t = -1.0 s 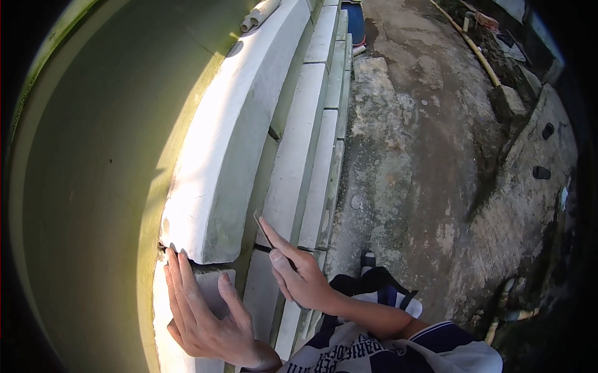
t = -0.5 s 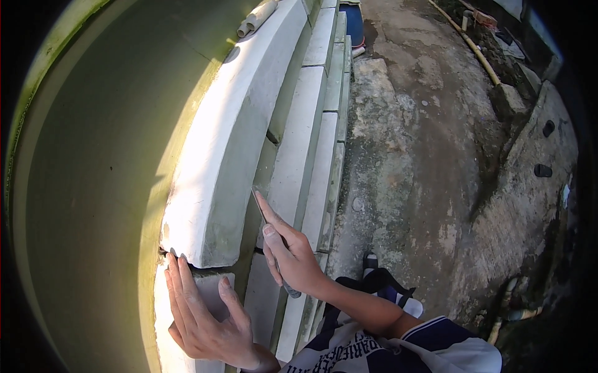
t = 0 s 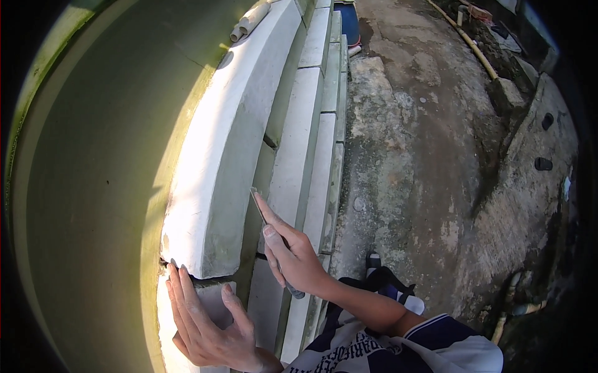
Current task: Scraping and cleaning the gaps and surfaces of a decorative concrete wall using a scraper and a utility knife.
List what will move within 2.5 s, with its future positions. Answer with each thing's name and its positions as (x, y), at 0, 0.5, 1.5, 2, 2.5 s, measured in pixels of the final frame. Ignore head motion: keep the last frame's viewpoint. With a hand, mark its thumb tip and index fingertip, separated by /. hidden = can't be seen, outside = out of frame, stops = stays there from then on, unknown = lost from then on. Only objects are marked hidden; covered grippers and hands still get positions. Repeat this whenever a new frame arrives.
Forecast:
metal scraper with dark handle: (275, 241) (277, 231) (288, 184) (271, 286) (270, 283)
right hand: (267, 227)/(257, 196) (266, 217)/(259, 185) (280, 164)/(272, 139) (265, 295)/(251, 263) (262, 285)/(249, 251)

